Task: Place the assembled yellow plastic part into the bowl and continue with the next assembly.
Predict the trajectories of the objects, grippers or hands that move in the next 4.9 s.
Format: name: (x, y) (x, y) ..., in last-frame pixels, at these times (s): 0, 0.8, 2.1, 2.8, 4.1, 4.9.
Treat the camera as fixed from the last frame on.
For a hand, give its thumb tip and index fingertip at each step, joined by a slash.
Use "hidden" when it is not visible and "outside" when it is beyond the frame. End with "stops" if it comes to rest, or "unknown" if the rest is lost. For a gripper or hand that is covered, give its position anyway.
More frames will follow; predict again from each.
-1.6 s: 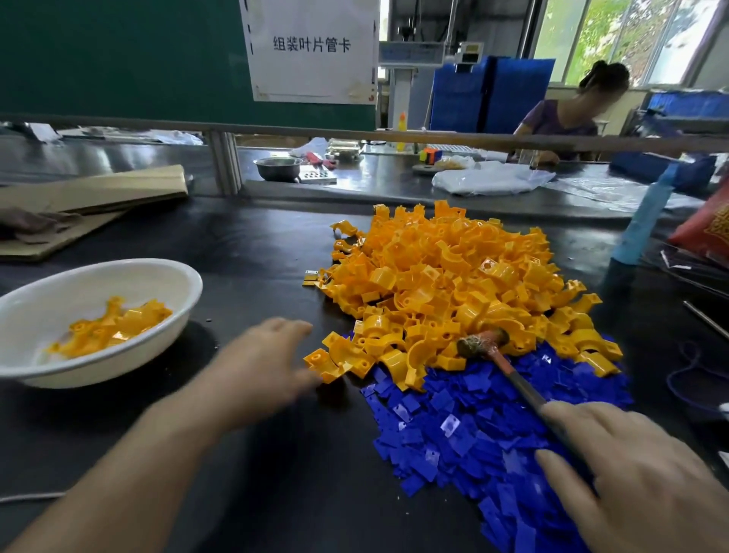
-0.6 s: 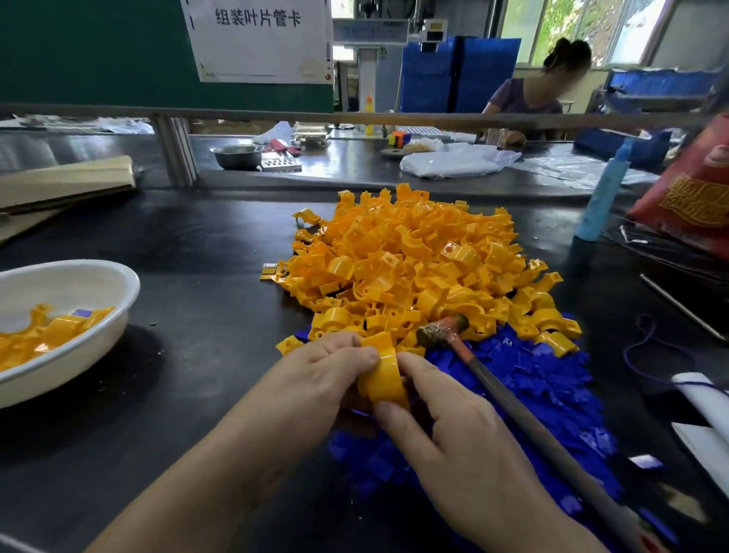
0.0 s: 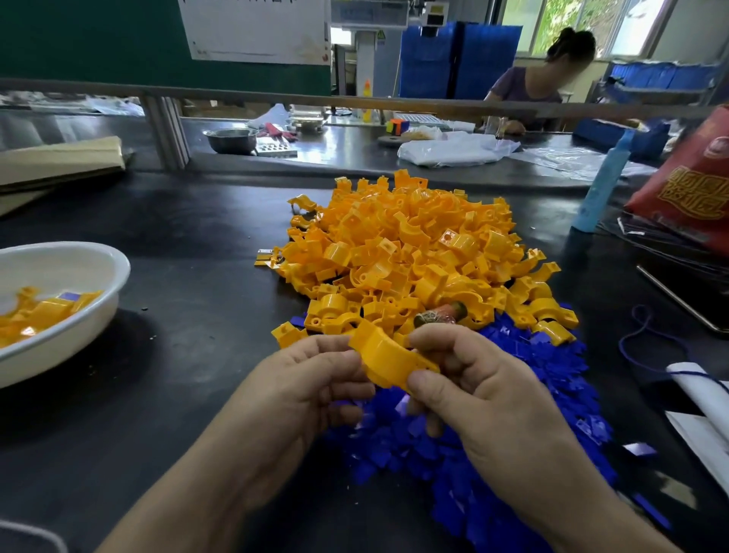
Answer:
small hammer with reddish neck: (442, 316) (442, 316) (442, 316) (442, 316) (515, 401) (378, 452)
yellow plastic pipe clip: (388, 358) (340, 392) (383, 413) (387, 415) (277, 410) (285, 416)
small blue plastic label: hidden hidden (397, 378) (396, 373) (298, 399) (302, 403)
left hand: (370, 363)/(374, 350) (357, 369)/(357, 358) (391, 383)/(391, 370) (386, 377)/(399, 371) (307, 421)/(270, 375) (304, 416)/(284, 382)
right hand: (407, 382)/(402, 342) (382, 402)/(393, 387) (398, 384)/(387, 369) (406, 382)/(392, 359) (514, 414)/(518, 365) (400, 499)/(385, 421)

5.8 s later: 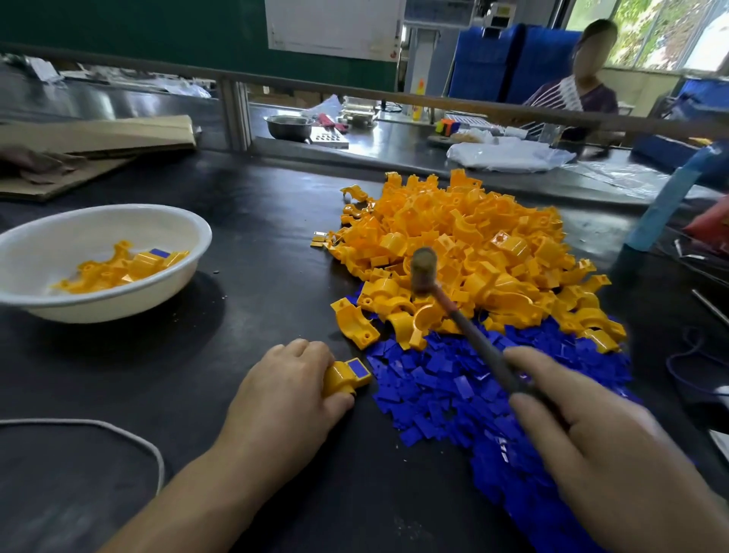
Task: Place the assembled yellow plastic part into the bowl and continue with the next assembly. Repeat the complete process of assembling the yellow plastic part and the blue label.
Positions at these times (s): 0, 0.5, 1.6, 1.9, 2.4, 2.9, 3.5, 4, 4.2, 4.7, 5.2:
small hammer with reddish neck: (492, 357) (545, 357) (538, 333) (531, 322) stops
yellow plastic pipe clip: (343, 376) (168, 207) hidden hidden hidden hidden hidden hidden hidden hidden hidden
small blue plastic label: (359, 368) (183, 195) hidden hidden hidden hidden hidden hidden hidden hidden hidden
yellow plastic pipe clip: (354, 323) (354, 323) (371, 304) (458, 329) (439, 367) (409, 350) (412, 380) (417, 384) (418, 384) (427, 385) (444, 393)
left hand: (358, 384)/(341, 355) (192, 208)/(142, 198) (370, 309)/(369, 324) (462, 360)/(483, 350) (453, 344)/(455, 373) (431, 339)/(424, 327) (432, 355)/(428, 349) (435, 358)/(429, 353) (437, 357)/(430, 350) (443, 362)/(436, 346) (462, 372)/(452, 351)
right hand: (503, 404)/(480, 356) (543, 387)/(548, 359) (501, 379)/(497, 367) (486, 322)/(458, 309) (455, 357)/(446, 341) (464, 375)/(474, 325) (457, 365)/(459, 376) (476, 359)/(466, 346) (471, 365)/(468, 351) (476, 358)/(470, 343) (462, 365)/(450, 361)

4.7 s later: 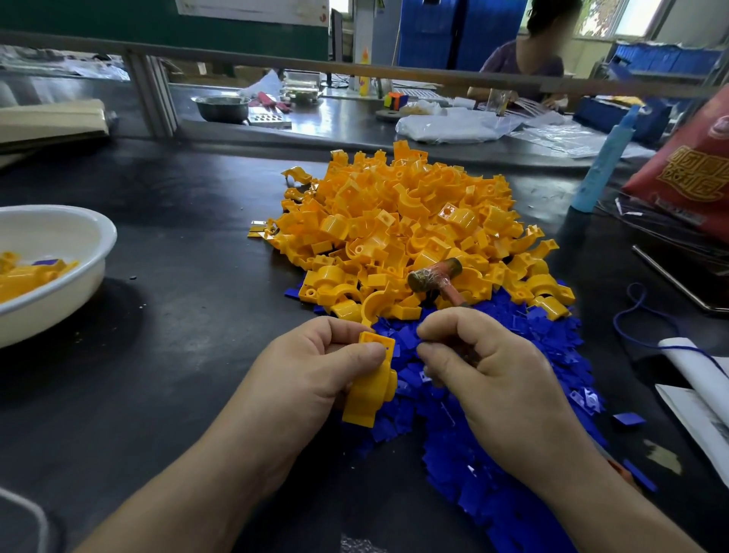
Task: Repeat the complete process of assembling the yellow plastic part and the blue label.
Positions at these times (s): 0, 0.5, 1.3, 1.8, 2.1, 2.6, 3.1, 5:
small hammer with reddish neck: (453, 296) (453, 296) (453, 296) (453, 296) (453, 296) (453, 296) (482, 323) hidden
yellow plastic pipe clip: (370, 382) (387, 390) (399, 391) (400, 387) (395, 389) (400, 398) (302, 378) (276, 370)
small blue plastic label: hidden hidden (399, 346) (404, 350) (396, 347) (398, 353) (323, 348) (290, 363)
left hand: (382, 356)/(379, 337) (400, 367)/(396, 341) (395, 357)/(392, 341) (397, 344)/(395, 349) (392, 357)/(394, 335) (392, 360)/(406, 347) (316, 344)/(322, 338) (299, 375)/(275, 342)
right hand: (419, 346)/(410, 331) (402, 357)/(388, 355) (416, 355)/(401, 334) (429, 351)/(404, 323) (418, 362)/(399, 317) (414, 362)/(394, 335) (483, 334)/(481, 288) unknown

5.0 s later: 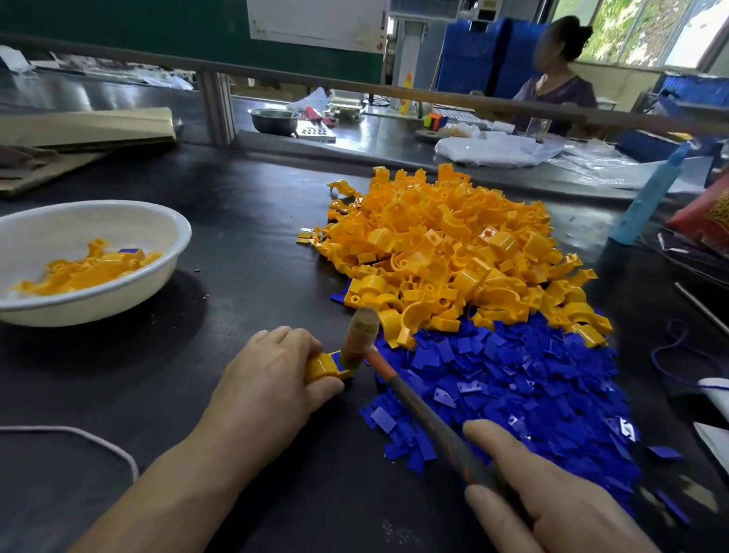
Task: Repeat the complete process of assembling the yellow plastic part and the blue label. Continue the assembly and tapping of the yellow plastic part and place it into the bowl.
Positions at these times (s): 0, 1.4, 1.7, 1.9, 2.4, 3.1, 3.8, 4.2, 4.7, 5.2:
small hammer with reddish neck: hidden hidden (556, 376) (567, 373) (428, 386) (496, 372) (542, 378) (547, 389) stops
yellow plastic pipe clip: (327, 366) (334, 363) (332, 361) (336, 360) (318, 359) (327, 359) (142, 208) hidden hidden hidden
small blue plastic label: (339, 360) (344, 361) (343, 362) (340, 357) (330, 354) (330, 356) (146, 201) hidden hidden hidden
small yellow plastic piece: (305, 236) (305, 236) (305, 236) (305, 236) (305, 236) (305, 236) (305, 236) (305, 236) (318, 243) (310, 290)
left hand: (347, 373)/(327, 340) (347, 359)/(344, 319) (345, 360)/(340, 329) (346, 355)/(335, 333) (337, 362)/(317, 335) (340, 357)/(335, 319) (143, 211)/(123, 205) (299, 246)/(294, 216) (319, 250)/(329, 236) (315, 292)/(305, 271)

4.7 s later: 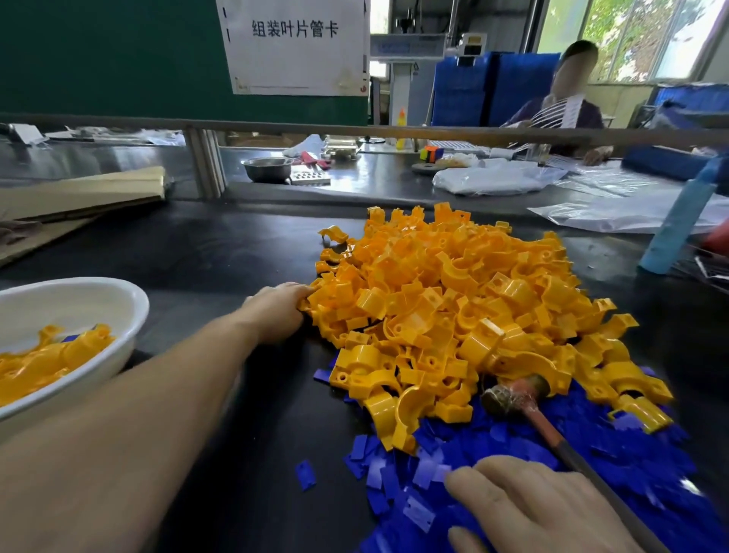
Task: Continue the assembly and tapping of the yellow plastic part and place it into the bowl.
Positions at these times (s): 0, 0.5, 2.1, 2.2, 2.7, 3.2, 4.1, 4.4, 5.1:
small yellow plastic piece: (303, 303) (291, 367) hidden hidden hidden hidden hidden hidden hidden
yellow plastic pipe clip: (411, 413) (411, 413) (411, 413) (411, 413) (411, 413) (410, 397) (418, 413) (419, 496) (363, 456)
left hand: (304, 312)/(316, 294) (296, 370)/(285, 343) (326, 422)/(313, 420) (323, 434)/(302, 426) (366, 442)/(387, 426) (360, 433)/(387, 407) (410, 425)/(419, 410) (441, 466)/(417, 379) (386, 467)/(382, 422)
right hand: (446, 451)/(421, 490) outside/(444, 522) unknown

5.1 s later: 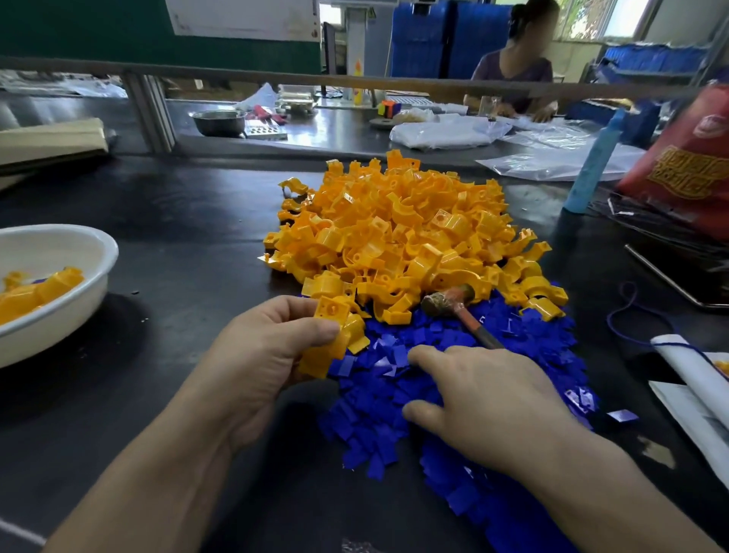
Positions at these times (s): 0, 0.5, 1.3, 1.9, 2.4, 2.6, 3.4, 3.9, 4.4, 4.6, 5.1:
small hammer with reddish neck: (484, 335) (484, 335) (484, 335) (484, 335) (484, 335) (484, 335) (501, 354) (511, 365) (419, 374) (378, 404) (366, 401)
yellow plastic pipe clip: (325, 339) (344, 351) (355, 355) (371, 363) (376, 367) (377, 372) (349, 365) (280, 379) (286, 364) (285, 366) (283, 369)
small blue plastic label: hidden hidden hidden (393, 332) (386, 331) (387, 334) (366, 333) (295, 365) (299, 352) (297, 355) (292, 359)
left hand: (341, 336)/(339, 317) (362, 348)/(354, 325) (375, 355)/(362, 326) (386, 357)/(375, 324) (376, 337)/(385, 325) (380, 340)/(388, 326) (356, 326)/(363, 331) (287, 346)/(270, 337) (292, 371)/(274, 341) (299, 374)/(277, 335) (291, 372)/(271, 351)
right hand: (392, 394)/(400, 351) (378, 373)/(366, 342) (419, 331)/(408, 331) (392, 340)/(387, 321) (395, 334)/(392, 305) (399, 337)/(387, 318) (414, 329)/(405, 298) (512, 390)/(517, 342) (449, 422)/(432, 373) (399, 432)/(394, 375) (387, 446)/(367, 370)

